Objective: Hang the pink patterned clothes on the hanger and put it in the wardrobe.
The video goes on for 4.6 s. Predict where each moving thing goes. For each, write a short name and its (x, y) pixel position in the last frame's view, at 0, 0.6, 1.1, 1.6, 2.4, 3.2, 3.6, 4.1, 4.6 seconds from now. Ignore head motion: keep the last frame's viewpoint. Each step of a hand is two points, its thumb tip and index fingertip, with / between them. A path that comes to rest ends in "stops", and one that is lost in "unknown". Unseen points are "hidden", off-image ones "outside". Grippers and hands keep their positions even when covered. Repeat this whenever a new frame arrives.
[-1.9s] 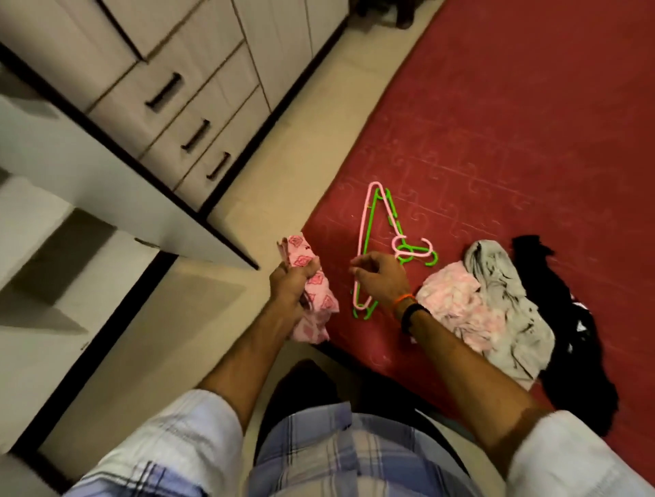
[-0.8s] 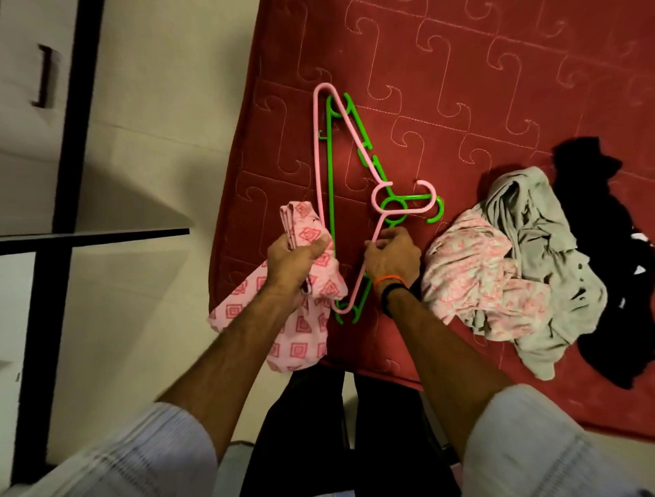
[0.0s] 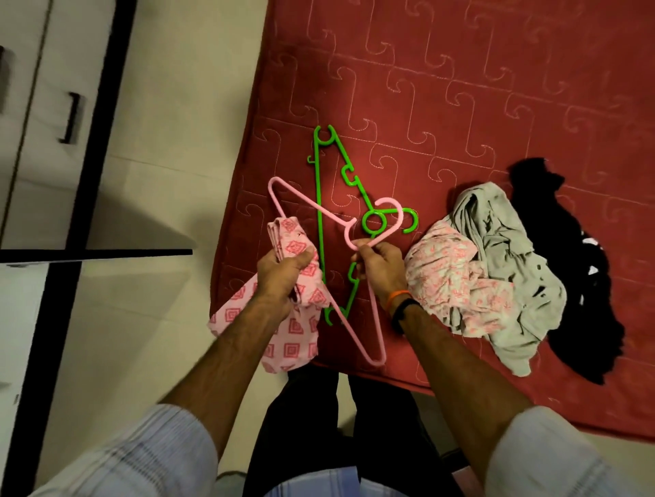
pink diamond-patterned garment: (300, 313) (226, 394) outside outside outside outside outside outside outside
pink plastic hanger: (338, 256) (264, 329) outside outside hidden hidden hidden hidden hidden
left hand: (315, 255)/(307, 251) (205, 354)/(198, 344) outside outside unknown
right hand: (360, 245)/(351, 246) (273, 292)/(289, 326) outside outside unknown

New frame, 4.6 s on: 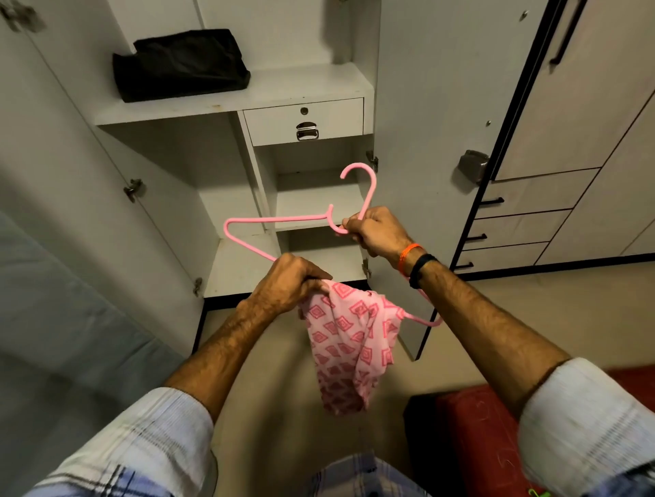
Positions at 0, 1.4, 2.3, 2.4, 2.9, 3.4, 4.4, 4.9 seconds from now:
pink diamond-patterned garment: (350, 336) (341, 350) (343, 354) (340, 352) (347, 326) (349, 344) (328, 354) (351, 342)
pink plastic hanger: (333, 243) (330, 260) (331, 262) (331, 261) (324, 247) (337, 256) (321, 256) (325, 261)
left hand: (329, 285)/(327, 278) (351, 310)/(367, 298) (340, 327)/(361, 310) (365, 316)/(379, 300) (354, 262)/(354, 261) (349, 285)/(333, 290) (356, 307)/(355, 299) (339, 314)/(346, 301)
right hand: (345, 219)/(345, 238) (341, 235)/(345, 251) (345, 236)/(348, 254) (343, 236)/(345, 253) (339, 230)/(342, 248) (352, 233)/(354, 249) (333, 232)/(341, 251) (339, 234)/(342, 251)

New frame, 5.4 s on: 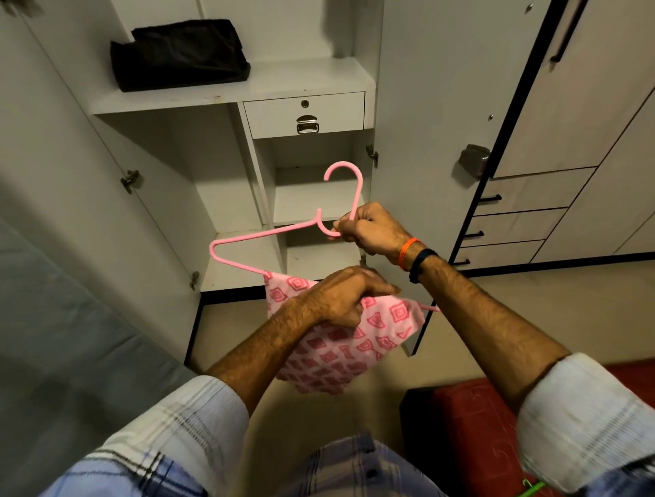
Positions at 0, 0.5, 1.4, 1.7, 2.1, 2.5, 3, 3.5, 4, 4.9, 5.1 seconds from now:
pink diamond-patterned garment: (343, 339) (343, 333) (337, 326) (339, 328) (345, 329) (346, 320) (328, 306) (335, 327) (341, 329) (339, 314) (327, 305)
pink plastic hanger: (323, 247) (325, 244) (337, 250) (337, 249) (334, 247) (343, 246) (344, 243) (337, 249) (333, 248) (327, 236) (325, 232)
left hand: (353, 309)/(384, 294) (363, 304)/(381, 286) (335, 278)/(334, 274) (369, 298)/(370, 286) (373, 280)/(362, 272) (316, 283)/(311, 278) (301, 252)/(301, 248) (353, 285)/(350, 280) (372, 294)/(371, 286) (345, 263)/(333, 253) (305, 224)/(290, 208)
right hand: (339, 222)/(340, 240) (341, 219)/(339, 237) (347, 225)/(351, 243) (347, 227)/(349, 244) (344, 227)/(346, 243) (354, 221)/(357, 238) (353, 221)/(355, 237) (347, 226)/(349, 242) (344, 223)/(347, 241) (336, 217)/(339, 232) (333, 210)/(336, 224)

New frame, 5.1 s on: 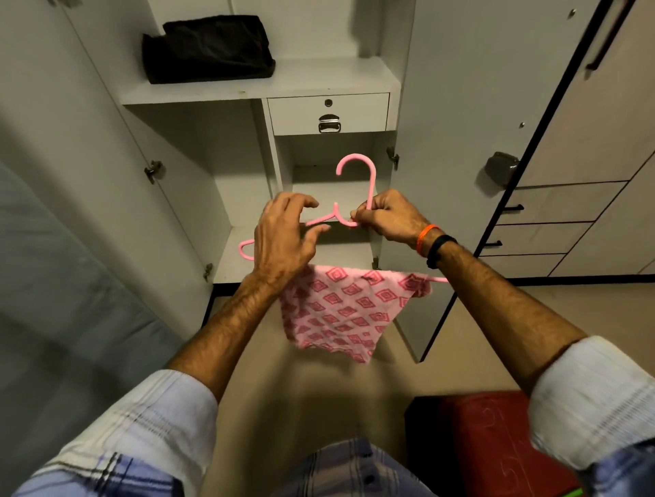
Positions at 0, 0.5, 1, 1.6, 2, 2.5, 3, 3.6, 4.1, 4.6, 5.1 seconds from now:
pink diamond-patterned garment: (343, 307) (286, 256) (277, 124) outside outside outside outside outside outside outside outside
pink plastic hanger: (345, 234) (293, 155) (276, 4) outside outside outside outside outside outside outside outside
left hand: (326, 224)/(312, 208) (286, 150)/(284, 160) (264, 22)/(258, 8) outside outside outside outside outside outside outside outside
right hand: (354, 212)/(356, 226) (316, 150)/(324, 156) (311, 0)/(318, 15) outside outside outside outside outside outside outside outside

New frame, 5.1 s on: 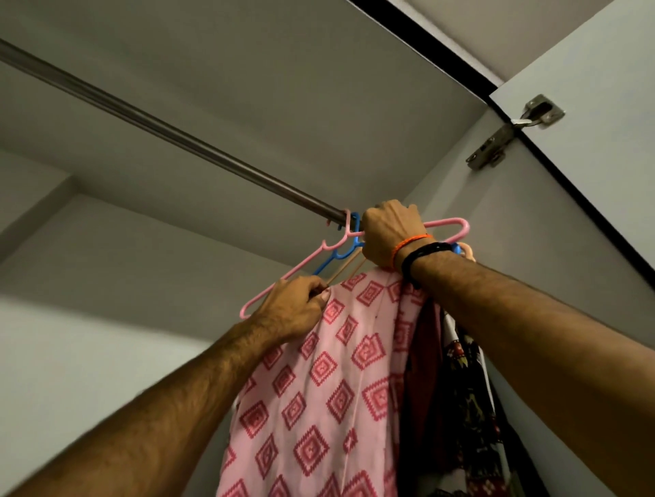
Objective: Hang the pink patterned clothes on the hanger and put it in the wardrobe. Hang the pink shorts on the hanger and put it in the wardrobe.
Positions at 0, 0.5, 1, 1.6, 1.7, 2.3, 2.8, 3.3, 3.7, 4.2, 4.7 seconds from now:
pink diamond-patterned garment: (322, 387) (308, 430) hidden hidden hidden hidden hidden hidden hidden hidden hidden
pink plastic hanger: (342, 254) (335, 238) (256, 137) hidden hidden hidden hidden hidden hidden hidden hidden
left hand: (327, 289)/(329, 297) (322, 287)/(308, 279) outside/(203, 468) unknown
right hand: (365, 234)/(367, 228) (336, 246)/(341, 234) outside unknown

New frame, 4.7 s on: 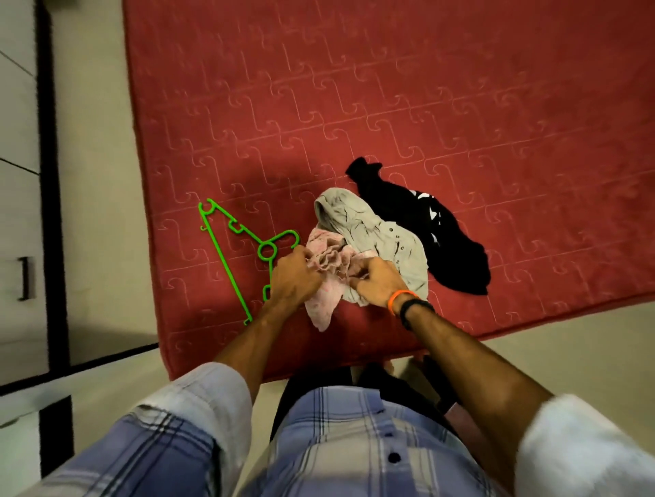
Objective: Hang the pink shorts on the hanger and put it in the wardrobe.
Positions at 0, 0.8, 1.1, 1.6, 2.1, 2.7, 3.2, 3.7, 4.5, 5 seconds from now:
pale pink floral shorts: (330, 271) (254, 383) (180, 468) outside outside outside outside outside outside outside
left hand: (318, 269)/(310, 257) (201, 452)/(200, 422) outside outside outside outside outside outside outside outside
right hand: (351, 280)/(351, 283) (237, 397)/(235, 390) outside outside outside outside outside outside outside outside

